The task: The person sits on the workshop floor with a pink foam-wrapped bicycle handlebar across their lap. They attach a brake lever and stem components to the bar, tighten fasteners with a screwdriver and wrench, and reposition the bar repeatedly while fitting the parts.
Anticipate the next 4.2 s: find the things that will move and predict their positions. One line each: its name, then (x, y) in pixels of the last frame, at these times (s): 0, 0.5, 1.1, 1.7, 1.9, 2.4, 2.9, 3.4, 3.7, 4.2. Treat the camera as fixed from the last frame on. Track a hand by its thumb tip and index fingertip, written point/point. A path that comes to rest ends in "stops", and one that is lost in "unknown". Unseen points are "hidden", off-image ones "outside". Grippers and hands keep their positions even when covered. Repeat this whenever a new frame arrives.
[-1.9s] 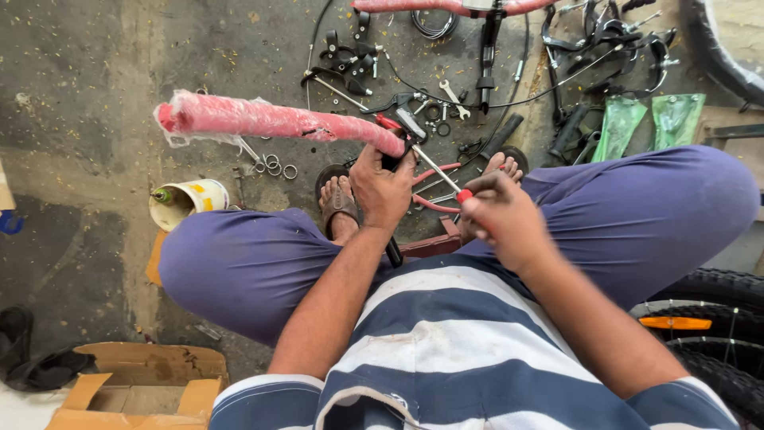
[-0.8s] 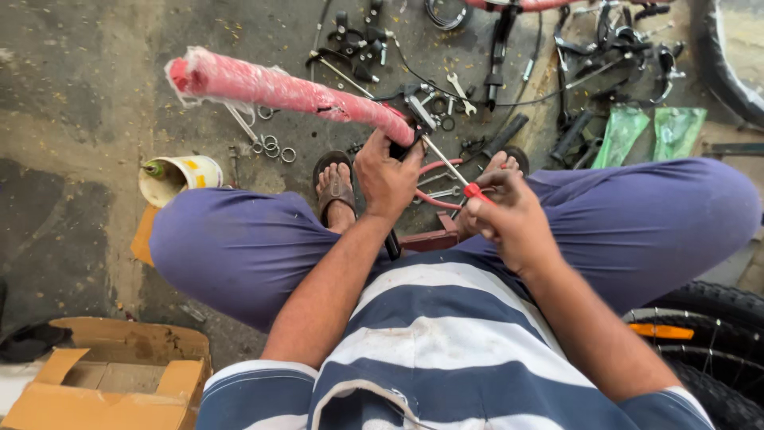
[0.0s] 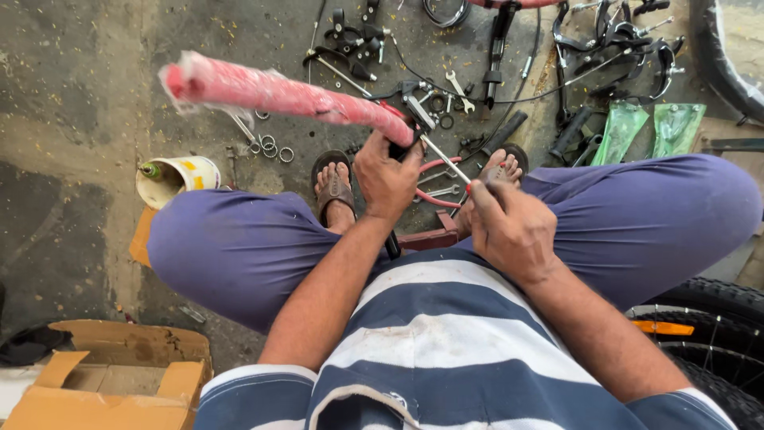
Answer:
pink foam-wrapped handlebar with black stem: (358, 111) (341, 95) (351, 90) (353, 92) (354, 93) (366, 100) (371, 105) (372, 108) (373, 105) (403, 110)
red-handled screwdriver: (463, 178) (470, 164) (421, 216) (458, 144) (456, 140) (468, 141) (466, 156) (472, 160) stops
left hand: (420, 140)/(406, 126) (402, 109)/(381, 111) (408, 102)/(400, 109) (411, 103)/(398, 105) (413, 105)/(398, 101) (424, 112)/(409, 105) (428, 118)/(413, 109) (427, 122)/(415, 111) (430, 120)/(415, 109) (434, 121)/(413, 117)
right hand: (482, 197)/(488, 177) (460, 196)/(470, 171) (427, 229)/(427, 197) (468, 169)/(469, 140) (469, 165)/(470, 137) (485, 169)/(469, 144) (475, 176)/(472, 147) (479, 174)/(475, 152) (482, 171)/(476, 156) (487, 172)/(491, 154)

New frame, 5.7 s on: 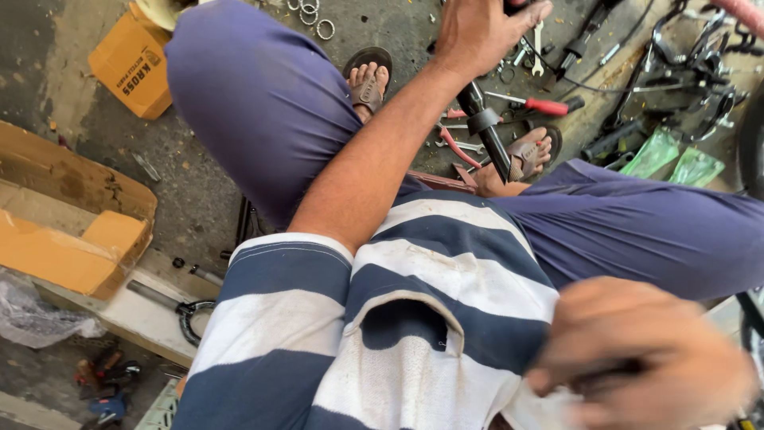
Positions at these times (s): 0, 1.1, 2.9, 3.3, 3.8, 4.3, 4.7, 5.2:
pink foam-wrapped handlebar with black stem: (475, 107) outside outside outside outside outside outside outside
left hand: (549, 5)/(520, 0) (533, 20)/(504, 6) (543, 17)/outside (532, 15)/(498, 9) (527, 2)/(497, 8) (524, 6)/outside outside outside
right hand: outside/(539, 408) (594, 189)/(592, 169) outside (494, 315)/(468, 279) outside (516, 429)/(468, 398) (493, 312)/(452, 272) (475, 107)/(501, 71)

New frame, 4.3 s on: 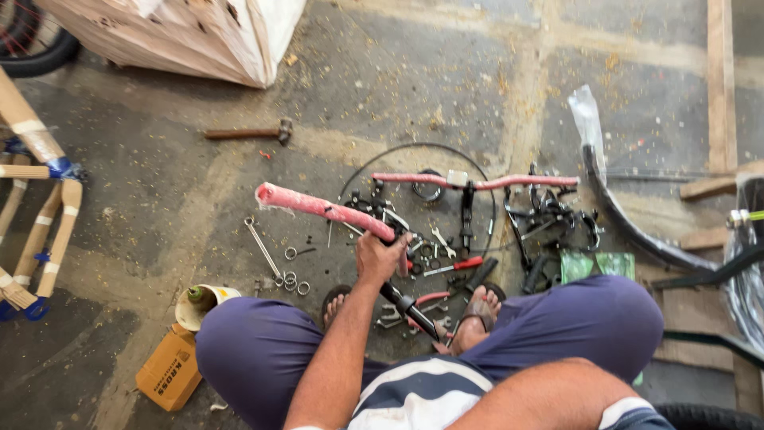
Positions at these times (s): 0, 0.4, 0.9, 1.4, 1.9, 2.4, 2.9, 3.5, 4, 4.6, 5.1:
pink foam-wrapped handlebar with black stem: (375, 227) (377, 223) (373, 223) (374, 224) (399, 206) (394, 196) (365, 174) (275, 197) (386, 247) (462, 277) (456, 272)
left hand: (410, 237)/(391, 238) (410, 234)/(396, 236) (409, 230)/(393, 235) (310, 176)/(293, 161) (378, 126)/(383, 130) (403, 178)/(402, 177) (333, 141)/(335, 140) (301, 201)/(227, 178) (306, 288)/(288, 278) (344, 279)/(333, 264) (360, 253)/(353, 247)
right hand: outside outside/(377, 412) (400, 303)/(406, 276) (417, 307)/(413, 269) (337, 164)/(350, 106) (375, 186)/(384, 155) (422, 233)/(423, 239) unknown

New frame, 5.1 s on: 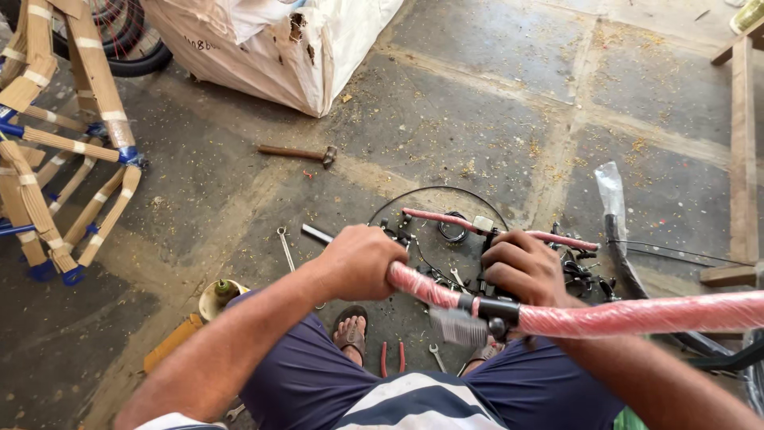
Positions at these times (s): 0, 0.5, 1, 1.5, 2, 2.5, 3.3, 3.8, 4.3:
pink foam-wrapped handlebar with black stem: (492, 309) (501, 305) (466, 236) (396, 285) (390, 275) (408, 241) (429, 254) (418, 251) (374, 304)
left hand: (400, 277)/(395, 270) (421, 275)/(414, 263) (416, 234)/(409, 230) (389, 210)/(379, 183) (404, 178)/(401, 183) (425, 220)/(425, 221) (381, 282)/(374, 260) outside unknown
right hand: (479, 298)/(489, 277) (485, 285)/(493, 272) (457, 256)/(459, 231) (414, 292)/(409, 285) (390, 202)/(404, 145) (397, 221)/(414, 209) (404, 234)/(415, 230) (407, 220)/(419, 210) (384, 315)/(366, 308)

